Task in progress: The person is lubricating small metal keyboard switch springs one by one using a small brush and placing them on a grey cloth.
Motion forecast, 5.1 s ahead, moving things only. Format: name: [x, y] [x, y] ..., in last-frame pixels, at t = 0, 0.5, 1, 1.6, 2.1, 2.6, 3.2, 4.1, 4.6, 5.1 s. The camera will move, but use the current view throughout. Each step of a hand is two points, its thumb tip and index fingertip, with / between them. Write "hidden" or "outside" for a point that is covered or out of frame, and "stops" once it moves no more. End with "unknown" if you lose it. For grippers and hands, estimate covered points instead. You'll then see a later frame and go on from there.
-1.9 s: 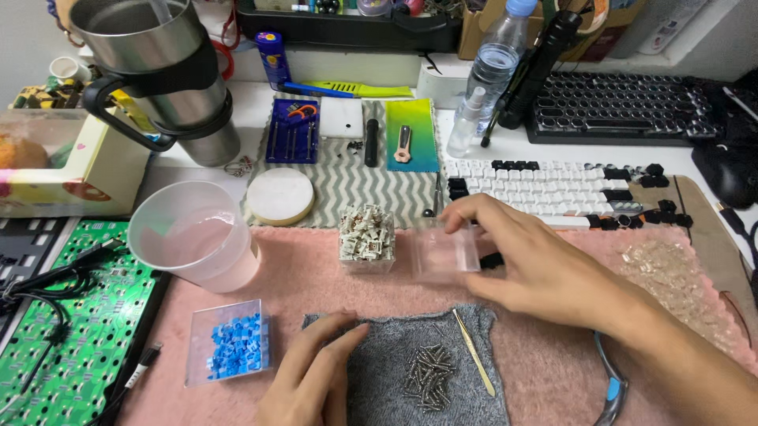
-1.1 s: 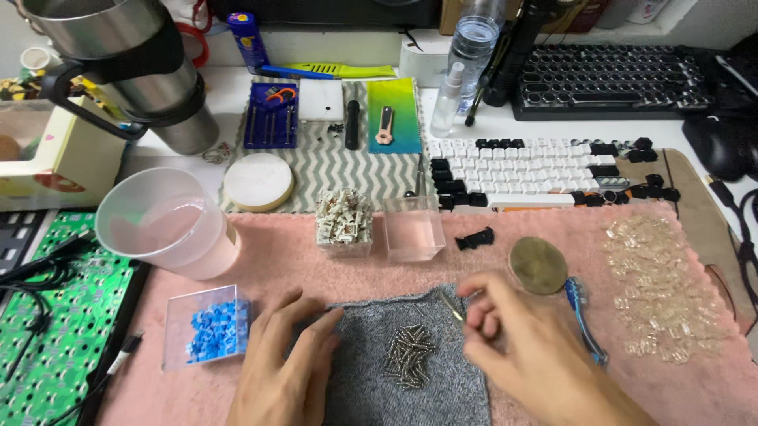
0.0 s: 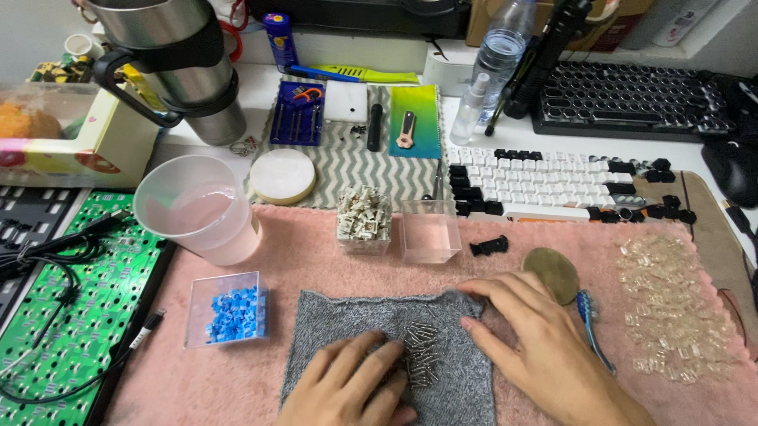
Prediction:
gold tweezers: [521, 326] [511, 329] [497, 334] stops
grey cloth: [393, 364] [393, 364] [398, 373] [399, 383] [387, 395] [379, 374] [389, 367] [400, 383] [421, 389] [424, 390]
pile of small metal springs: [420, 354] [400, 365] [400, 365] [401, 367] [386, 401] hidden hidden [380, 389] [410, 356] [416, 352]
left hand: [421, 411]/[400, 380] [342, 336]/[351, 290] [357, 321]/[337, 327] [357, 322]/[321, 346] [360, 388]/[355, 377] [342, 378]/[352, 350] [374, 392]/[370, 351] [357, 383]/[361, 349] [370, 360]/[377, 339] [370, 364]/[375, 358]
right hand: [467, 328]/[457, 296] [466, 335]/[460, 283] [472, 330]/[470, 282] [467, 349]/[477, 367] [421, 397]/[421, 396] outside/[369, 368] outside/[387, 350] [429, 405]/[412, 333] [476, 346]/[468, 352] [445, 335]/[446, 311]

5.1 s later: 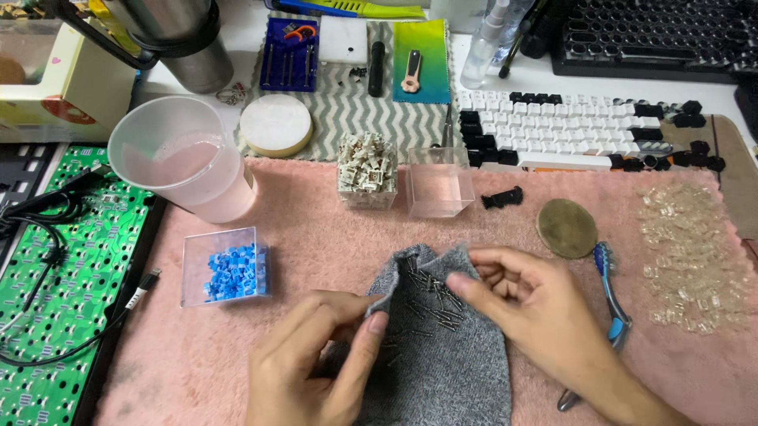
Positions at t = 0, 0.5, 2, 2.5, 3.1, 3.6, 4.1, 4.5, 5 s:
grey cloth: [434, 346] [410, 354] [430, 346] [436, 338] [407, 363] [398, 364] [401, 354] [400, 350] [403, 346]
pile of small metal springs: [426, 308] [391, 326] [414, 319] [418, 320] [398, 333] hidden hidden hidden hidden
left hand: [379, 321]/[384, 315] [336, 319]/[342, 313] [406, 342]/[389, 313] [393, 330]/[388, 314] [312, 348]/[334, 286] [357, 424]/[351, 375] [375, 387]/[399, 348] [384, 374]/[400, 320] [392, 364]/[402, 319]
right hand: [455, 290]/[456, 267] [469, 290]/[466, 295] [477, 285]/[454, 265] [498, 273]/[486, 258] [478, 327]/[517, 336] [475, 402]/[443, 389] [421, 397]/[392, 345] [430, 382]/[408, 338] [433, 386]/[416, 338]

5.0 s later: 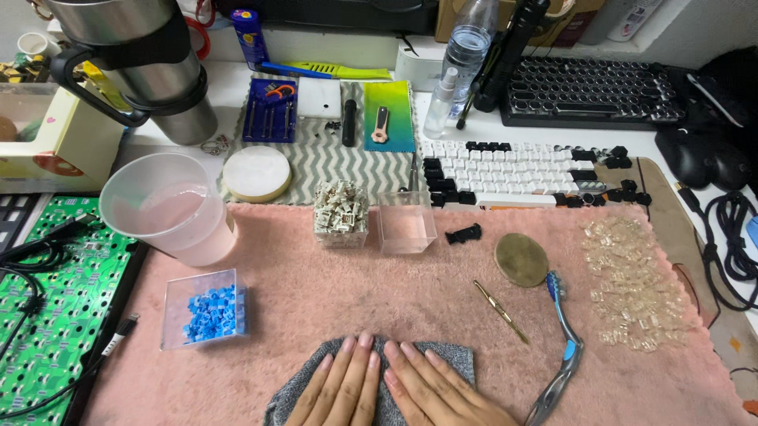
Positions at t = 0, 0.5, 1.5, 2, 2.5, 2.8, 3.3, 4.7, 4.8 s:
grey cloth: [379, 382] [379, 400] [370, 394] [368, 395] [366, 395] [364, 390] [373, 404] [380, 365] [381, 360]
pile of small metal springs: hidden hidden hidden hidden hidden hidden [363, 411] [375, 363] [376, 355]
left hand: [369, 401]/[377, 356] [364, 418]/[381, 363] outside/[358, 360] unknown
right hand: [409, 421]/[391, 374] outside/[392, 383] outside/[364, 386] unknown

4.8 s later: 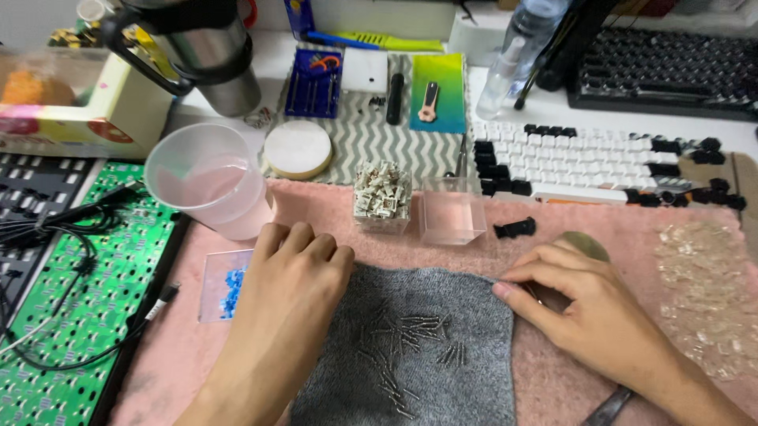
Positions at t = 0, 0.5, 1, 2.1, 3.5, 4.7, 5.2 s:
small metal spring: hidden hidden [450, 328] [448, 327] [418, 362] [438, 376] [435, 383]
left hand: [321, 289]/[333, 287] [414, 321]/[405, 301] [396, 332]/[392, 329] [413, 337]/[406, 338] [412, 377]/[421, 372] [423, 380]/[437, 382] [426, 391]/[431, 387]
right hand: [501, 298]/[499, 296] [470, 327]/[473, 312] [454, 344]/[446, 332] [458, 340]/[457, 335] [435, 381]/[427, 359] [454, 379]/[445, 377] [442, 387]/[434, 380]

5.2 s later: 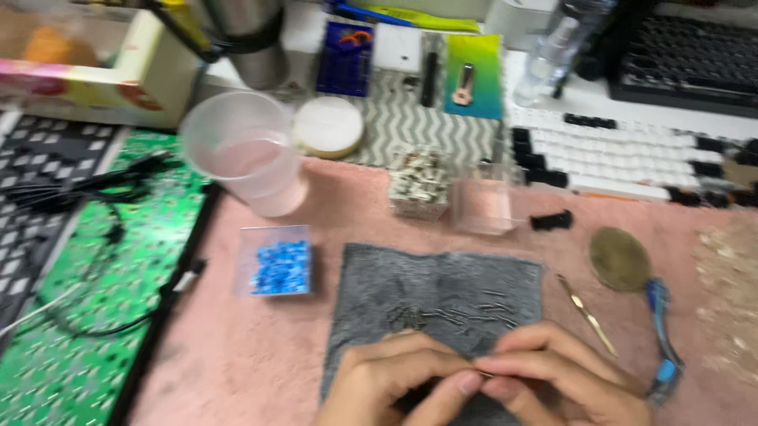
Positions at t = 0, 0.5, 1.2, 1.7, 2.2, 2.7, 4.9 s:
blue and grey toothbrush: [667, 359] [667, 359] [667, 359] [667, 359] [696, 373] outside outside
small metal spring: [483, 374] [495, 358] hidden hidden hidden hidden hidden
small metal spring: hidden hidden hidden hidden [495, 394] [495, 385] [486, 378]
left hand: [479, 381]/[481, 378] [408, 369]/[400, 362] [431, 424]/[425, 401] [492, 422]/[487, 390] [500, 416]/[495, 392] [501, 412]/[500, 376] [481, 395]/[482, 371]
right hand: [487, 378]/[479, 371] [506, 353]/[492, 367] [559, 404]/[524, 376] [708, 405]/[665, 364] [705, 401]/[683, 367] outside outside/[570, 424]

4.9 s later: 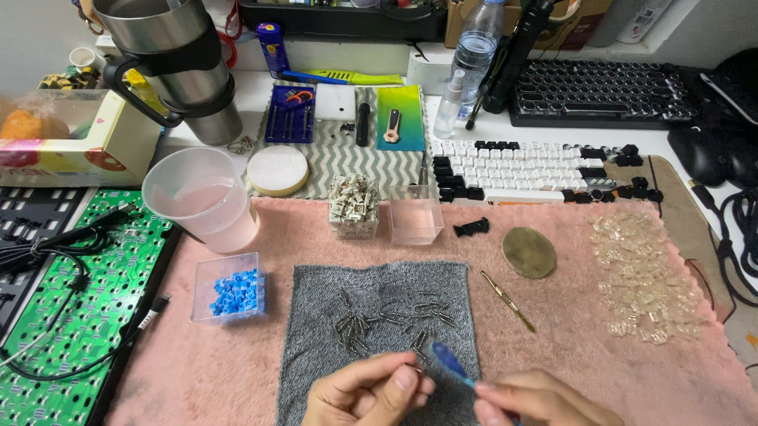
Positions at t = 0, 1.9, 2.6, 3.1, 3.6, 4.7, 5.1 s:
blue and grey toothbrush: [497, 402] hidden hidden [488, 410] [490, 335] [547, 391] [544, 395]
small metal spring: [418, 368] [418, 361] [414, 362] [413, 359] [291, 308] hidden hidden
left hand: [415, 384]/[415, 363] [412, 377]/[400, 359] [420, 380]/[405, 358] [413, 374]/[402, 356] [294, 321]/[287, 312] [440, 396]/[423, 371] [413, 371]/[409, 372]

